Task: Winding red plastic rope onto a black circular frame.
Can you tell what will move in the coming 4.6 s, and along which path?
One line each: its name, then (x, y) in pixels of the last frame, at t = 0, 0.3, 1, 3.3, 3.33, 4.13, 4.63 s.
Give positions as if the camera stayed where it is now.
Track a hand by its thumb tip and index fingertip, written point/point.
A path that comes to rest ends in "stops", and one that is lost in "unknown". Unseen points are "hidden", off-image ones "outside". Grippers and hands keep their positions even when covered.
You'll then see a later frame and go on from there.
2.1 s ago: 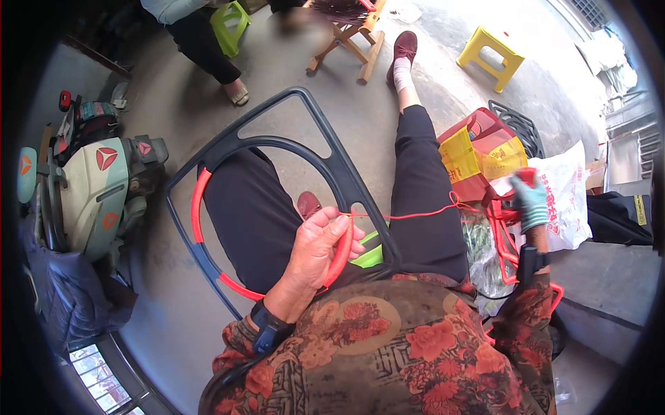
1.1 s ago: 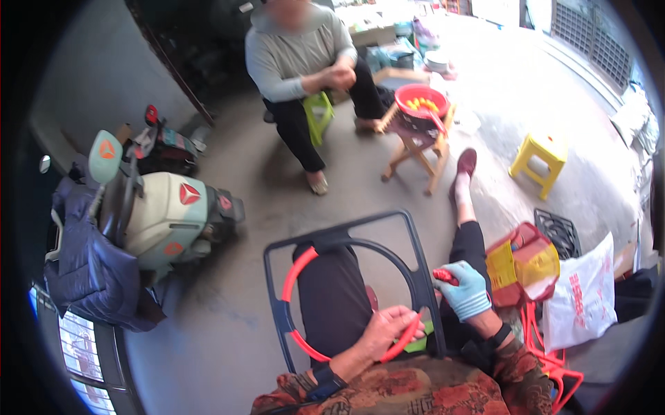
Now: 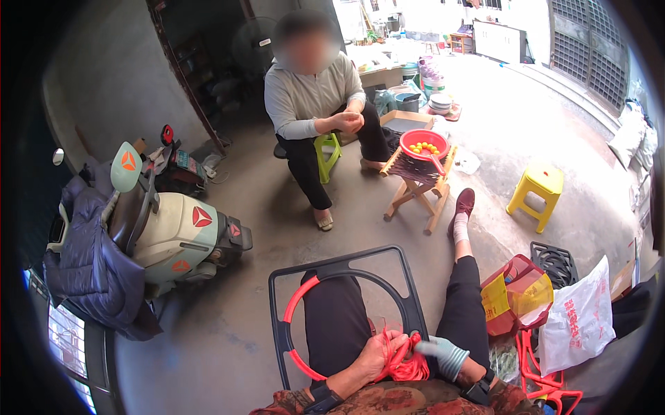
bundle of red plastic rope: (407, 363) (447, 337) (501, 317) (510, 317) (521, 313) (443, 351) (428, 332)
right hand: (416, 346)/(408, 343) (465, 312)/(453, 318) (497, 302)/(497, 300) (533, 282)/(525, 290) (544, 282)/(540, 289) (434, 335)/(427, 339) (411, 335)/(412, 333)

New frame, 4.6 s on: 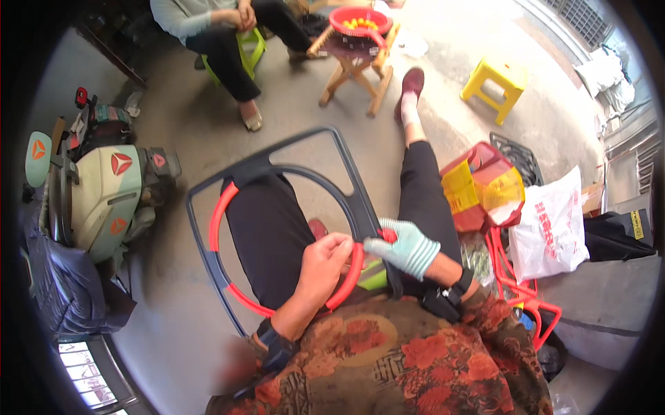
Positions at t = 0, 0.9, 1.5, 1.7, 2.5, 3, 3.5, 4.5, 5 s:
bundle of red plastic rope: (389, 238) (409, 237) (398, 242) (405, 255) (380, 207) (379, 247) (378, 274) (470, 217) (407, 241)
left hand: (345, 240)/(352, 242) outside (345, 235)/(360, 238) (353, 239)/(365, 244) (371, 255)/(379, 261) (360, 251)/(368, 241) (362, 241)/(360, 245) (355, 241)/(359, 252) (353, 235)/(359, 243)
right hand: (368, 243)/(368, 239) (387, 240)/(388, 240) (370, 241)/(370, 236) (373, 244)/(371, 241) (381, 189)/(382, 187) (378, 184)/(340, 204) (378, 268)/(375, 263) (472, 194)/(469, 188) (389, 231)/(390, 227)

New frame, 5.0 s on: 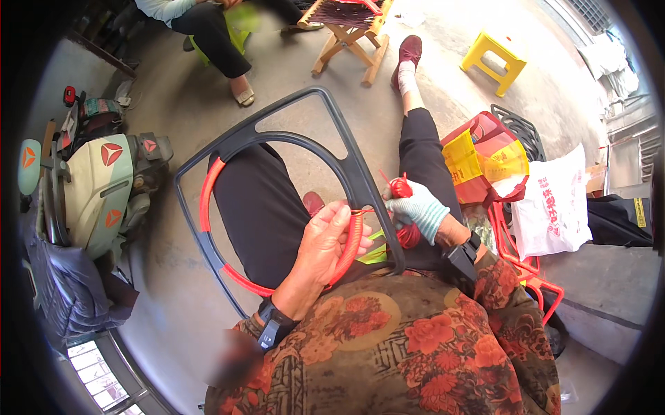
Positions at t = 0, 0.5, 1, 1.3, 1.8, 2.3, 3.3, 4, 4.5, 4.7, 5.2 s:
black plastic frame with inner ring: (286, 205) (289, 210) (281, 209) (276, 209) (281, 208) (275, 212) (284, 211) (288, 205) (283, 204) (273, 211) (280, 207)
bundle of red plastic rope: (405, 214) (381, 169) (384, 223) (379, 233) (394, 220) (502, 200) (403, 221) (343, 184) (383, 218) (369, 227) (373, 250)
left hand: (347, 209)/(353, 217) (364, 221)/(371, 226) (357, 218)/(364, 211) (352, 216)/(359, 215) (344, 215)/(354, 218) (340, 214)/(349, 221) (350, 213)/(358, 218) (357, 217)/(365, 220) (359, 215)/(366, 216) (350, 215)/(355, 219) (354, 222)/(355, 225)
right hand: (386, 203)/(386, 199) (376, 174)/(379, 158) (370, 173)/(336, 180) (364, 216)/(364, 210) (413, 190)/(401, 193) (499, 190)/(504, 188) (384, 209)/(386, 212) (366, 163)/(364, 161) (361, 190)/(344, 182) (361, 206)/(357, 198) (369, 246)/(367, 228)

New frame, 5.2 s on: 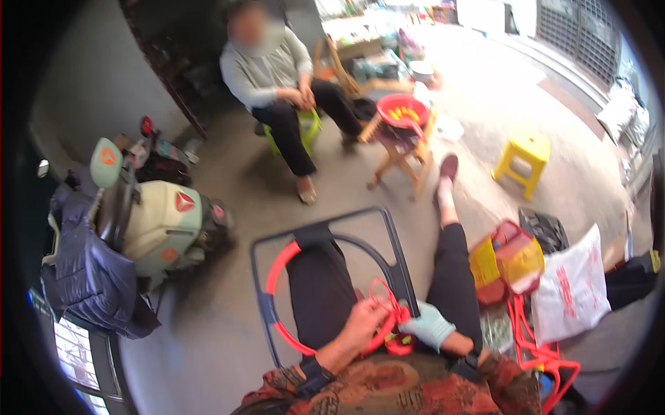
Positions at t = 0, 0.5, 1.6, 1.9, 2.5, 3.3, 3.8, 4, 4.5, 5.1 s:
bundle of red plastic rope: (400, 330) (562, 277) (429, 316) (433, 319) (427, 320) (417, 268) (406, 318) (407, 331) (405, 339) (484, 294)
right hand: (397, 326)/(397, 314) (553, 257)/(557, 259) (418, 293)/(420, 301) (416, 300)/(416, 308) (410, 302)/(412, 310) (408, 272)/(411, 262) (397, 287)/(387, 280) (398, 311)/(403, 305) (399, 325)/(396, 331) (505, 259)/(497, 265)

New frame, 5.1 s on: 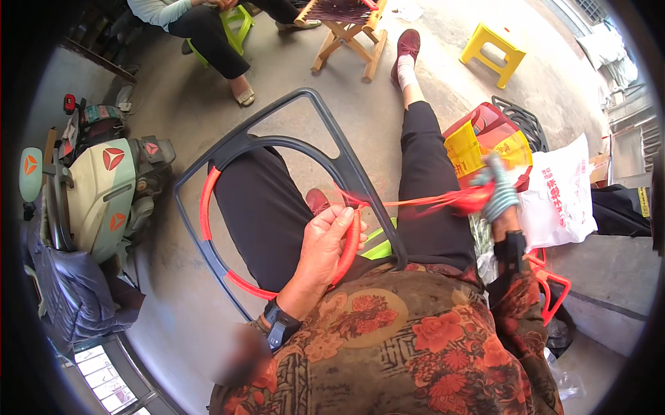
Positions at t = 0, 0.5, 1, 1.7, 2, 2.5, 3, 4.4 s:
black plastic frame with inner ring: (287, 211) (286, 205) (293, 195) (305, 180) (291, 180) (288, 191) (282, 205) (298, 191)
bundle of red plastic rope: (473, 195) (547, 195) (440, 191) (391, 121) (420, 99) (442, 187) (412, 159) (365, 215)
left hand: (347, 211)/(354, 216) (349, 209)/(354, 212) (367, 208)/(377, 215) (391, 209)/(397, 219) (371, 215)/(379, 222) (334, 244)/(336, 253) (343, 275)/(350, 255) (368, 237)/(374, 242)
right hand: (498, 155)/(487, 161) (545, 172)/(549, 176) (432, 159)/(426, 151) (385, 117)/(389, 84) (450, 86)/(439, 71) (425, 165)/(414, 146) (403, 162)/(399, 154) (372, 152)/(359, 153)

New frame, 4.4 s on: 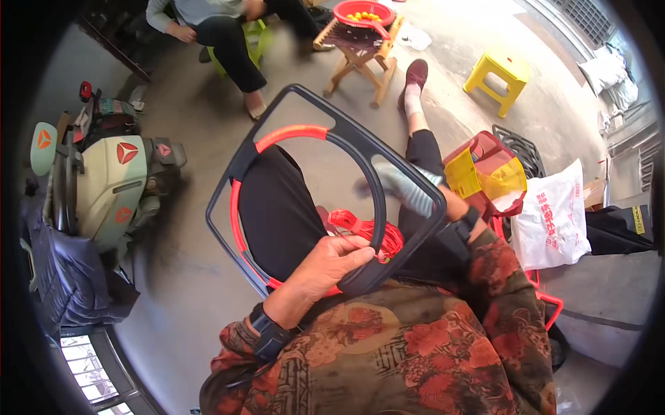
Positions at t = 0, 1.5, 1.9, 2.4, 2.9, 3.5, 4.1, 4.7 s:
black plastic frame with inner ring: (315, 205) (305, 204) (306, 203) (303, 206) (298, 204) stops
bundle of red plastic rope: (372, 232) (367, 212) (369, 216) (359, 216) (361, 198) (518, 218) (509, 230) (500, 218)
left hand: (374, 250)/(379, 256) (362, 244)/(367, 246) (349, 221)/(363, 239) (350, 226)/(359, 238) (352, 228)/(359, 236) (351, 239)/(358, 235) (358, 234)/(361, 241) (358, 233)/(362, 238)
right hand: (382, 176)/(370, 176) (376, 207)/(357, 179) (369, 189)/(348, 201) (368, 196)/(345, 206) (362, 170)/(349, 168) (530, 188)/(516, 189) (524, 197)/(512, 204) (518, 188)/(501, 192)

